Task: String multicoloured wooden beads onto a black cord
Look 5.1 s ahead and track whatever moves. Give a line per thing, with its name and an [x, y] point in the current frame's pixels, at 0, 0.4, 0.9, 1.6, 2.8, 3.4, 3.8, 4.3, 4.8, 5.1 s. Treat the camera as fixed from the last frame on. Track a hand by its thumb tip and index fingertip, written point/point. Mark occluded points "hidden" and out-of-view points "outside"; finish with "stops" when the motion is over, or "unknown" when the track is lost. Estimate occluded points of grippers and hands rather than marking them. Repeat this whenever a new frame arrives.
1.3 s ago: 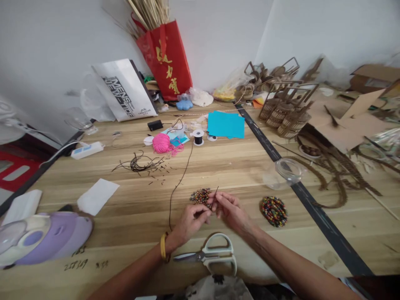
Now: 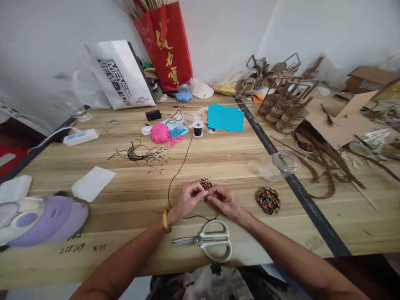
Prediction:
left hand: [209, 192]/[205, 198] [207, 192]/[204, 198] [205, 191]/[203, 197] [203, 203]/[205, 206] [204, 197]/[201, 195] [205, 199]/[203, 196] [204, 200]/[202, 197] stops

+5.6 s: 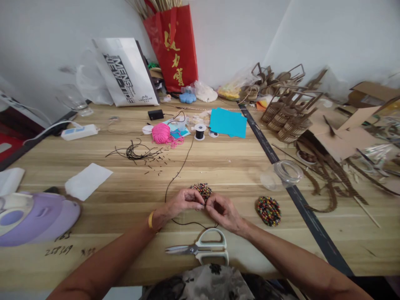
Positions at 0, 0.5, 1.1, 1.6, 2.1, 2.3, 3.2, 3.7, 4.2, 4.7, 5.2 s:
left hand: [204, 210]/[202, 205] [204, 210]/[203, 206] [205, 211]/[204, 206] [204, 210]/[203, 204] [204, 210]/[203, 205] [204, 210]/[203, 205] [204, 209]/[203, 206] [205, 211]/[200, 207] [205, 211]/[200, 209] [205, 209]/[201, 207] [199, 195]/[196, 198]
right hand: [207, 207]/[209, 211] [208, 208]/[209, 212] [207, 208]/[208, 211] [208, 207]/[209, 211] [208, 208]/[210, 211] [208, 208]/[209, 211] [207, 208]/[207, 209] [205, 214]/[208, 210] [208, 217]/[216, 219] [206, 210]/[206, 211] [209, 204]/[209, 207]

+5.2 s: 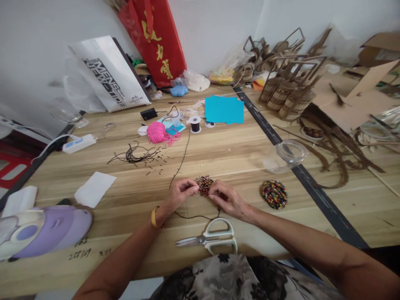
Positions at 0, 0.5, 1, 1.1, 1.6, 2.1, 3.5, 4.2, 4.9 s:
left hand: [200, 189]/[198, 191] [201, 196]/[202, 198] [202, 197]/[204, 197] [203, 197]/[204, 198] [203, 196]/[205, 197] [205, 195]/[204, 194] [206, 196]/[203, 193] [208, 197]/[204, 195] [208, 198]/[205, 195]

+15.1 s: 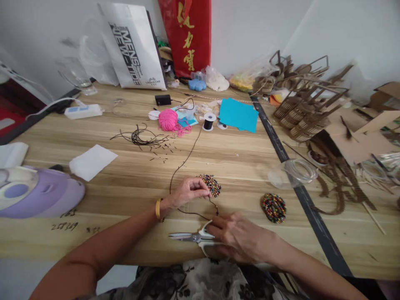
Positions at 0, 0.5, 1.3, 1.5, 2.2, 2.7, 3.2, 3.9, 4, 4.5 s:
white-handled scissors: [201, 238] [198, 245] [206, 246] stops
left hand: [212, 193]/[208, 195] [212, 195]/[208, 194] [212, 189]/[210, 185] [212, 190]/[211, 191] [229, 214]/[237, 202] [239, 222]/[237, 221] [240, 224]/[245, 219] [236, 226]/[245, 217] [237, 230]/[244, 223] [216, 193]/[219, 191]
right hand: [215, 248]/[213, 237] [213, 259]/[210, 242] [214, 196]/[214, 198] [217, 193]/[217, 195] [212, 207]/[209, 195] [215, 199]/[211, 200] [218, 195]/[216, 198] [222, 189]/[221, 191] [223, 188]/[221, 191] [225, 184]/[226, 189]

